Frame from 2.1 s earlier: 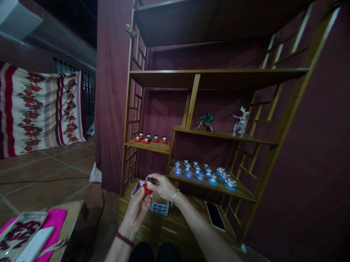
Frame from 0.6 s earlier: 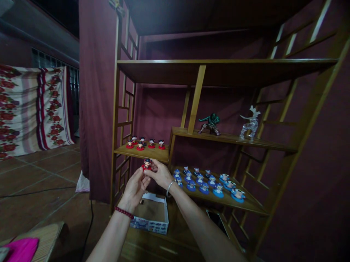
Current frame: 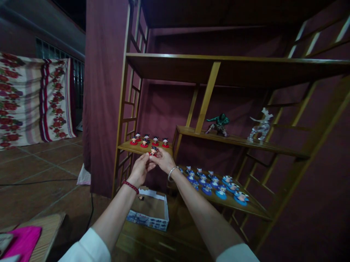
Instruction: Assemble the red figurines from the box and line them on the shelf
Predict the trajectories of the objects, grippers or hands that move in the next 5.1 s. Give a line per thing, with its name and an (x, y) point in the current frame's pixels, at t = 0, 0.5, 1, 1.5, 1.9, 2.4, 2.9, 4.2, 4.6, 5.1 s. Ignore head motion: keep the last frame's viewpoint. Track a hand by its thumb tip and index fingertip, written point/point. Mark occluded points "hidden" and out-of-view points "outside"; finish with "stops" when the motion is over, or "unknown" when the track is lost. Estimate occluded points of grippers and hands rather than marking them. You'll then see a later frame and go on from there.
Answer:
red figurine with black hair: (154, 152) (156, 150) (156, 148) stops
left hand: (149, 154)/(151, 155) (151, 156)/(152, 153) (154, 160)/(156, 152) stops
right hand: (150, 157)/(152, 152) (153, 155)/(154, 148) (153, 154)/(154, 148) (153, 151)/(154, 147) (154, 150)/(153, 147) (155, 150)/(155, 146) (155, 150)/(155, 145) (156, 150)/(156, 146) (157, 149)/(158, 145) (159, 151)/(159, 147)

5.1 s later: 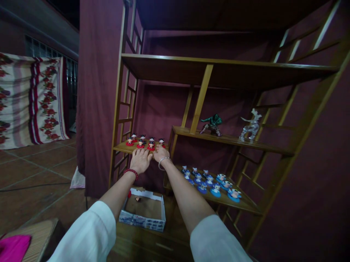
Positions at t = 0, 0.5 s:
left hand: (151, 155)/(151, 151) (147, 167)/(149, 154)
right hand: (155, 152)/(155, 147) (154, 159)/(152, 153)

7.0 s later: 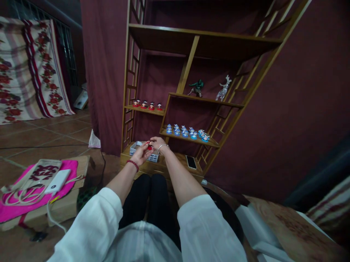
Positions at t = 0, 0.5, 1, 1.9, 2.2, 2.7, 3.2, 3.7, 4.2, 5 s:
left hand: (149, 145)/(150, 143) (142, 148)/(145, 145) (143, 146)/(145, 139) (149, 148)/(151, 144) (148, 149)/(149, 144) (146, 149)/(147, 145) (144, 148)/(144, 145) (143, 148)/(144, 145) (142, 147)/(144, 146) (145, 147)/(149, 148)
right hand: (150, 144)/(149, 140) (148, 146)/(148, 140) (150, 142)/(149, 135) (154, 145)/(153, 139) (153, 146)/(152, 140) (149, 146)/(149, 140) (147, 145)/(145, 139) (145, 145)/(144, 139) (145, 144)/(141, 140) (149, 145)/(144, 141)

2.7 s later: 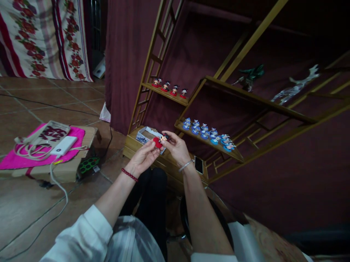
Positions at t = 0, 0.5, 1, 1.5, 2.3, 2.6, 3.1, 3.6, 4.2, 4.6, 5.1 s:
red figurine with black hair: (162, 140) (159, 139) (158, 138) (157, 138) (161, 139) (165, 134) (168, 121) (169, 114) (165, 105) (168, 99) (183, 90)
round red figurine base: (157, 143) (155, 141) (154, 142) (153, 142) (157, 143) (161, 138) (164, 125) (165, 119) (163, 109) (166, 104) (180, 95)
left hand: (156, 144)/(158, 139) (153, 142)/(155, 138) (152, 142)/(154, 139) (151, 141)/(155, 140) (155, 140)/(160, 143) (157, 136)/(163, 138) (161, 126)/(165, 125) (162, 120)/(166, 119) (160, 110)/(163, 109) (164, 103)/(167, 104) (171, 98)/(174, 94)
right hand: (161, 141)/(162, 133) (158, 140)/(158, 131) (157, 140)/(157, 132) (156, 139)/(153, 132) (162, 140)/(156, 134) (165, 136)/(160, 130) (169, 123)/(163, 116) (170, 116)/(165, 108) (162, 110)/(163, 98) (165, 105)/(165, 95) (178, 94)/(183, 85)

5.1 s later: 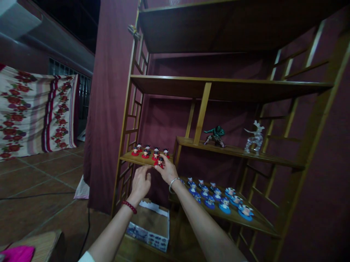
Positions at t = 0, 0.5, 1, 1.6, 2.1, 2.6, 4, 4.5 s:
red figurine with black hair: (160, 162) (163, 159) (164, 156) (164, 155) (163, 155) hidden (165, 156) (165, 156)
round red figurine base: (159, 166) (162, 161) (163, 159) (163, 159) hidden hidden hidden hidden
left hand: (149, 175)/(152, 168) (155, 171)/(160, 163) (159, 170)/(162, 163) (157, 172)/(161, 163) (155, 174)/(159, 163) (154, 174)/(160, 164) (142, 157)/(142, 153) (141, 156)/(139, 157)
right hand: (156, 166)/(159, 155) (161, 164)/(164, 152) (163, 161)/(167, 150) (162, 161)/(165, 154) (163, 159)/(166, 149) (160, 161)/(157, 159) stops

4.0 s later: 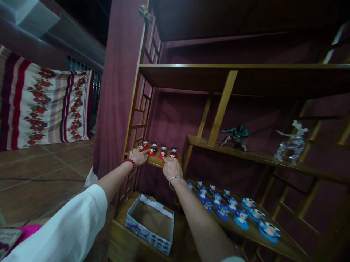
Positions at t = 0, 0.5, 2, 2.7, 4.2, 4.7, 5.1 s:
left hand: (148, 154)/(148, 150) (147, 154)/(145, 154) (156, 157)/(154, 157) (156, 158)/(154, 157) (154, 165)/(154, 159) stops
right hand: (165, 163)/(162, 158) (165, 163)/(161, 158) (165, 163)/(162, 159) (165, 163)/(161, 158) (173, 163)/(171, 154) (169, 160)/(177, 151) (168, 159)/(174, 152)

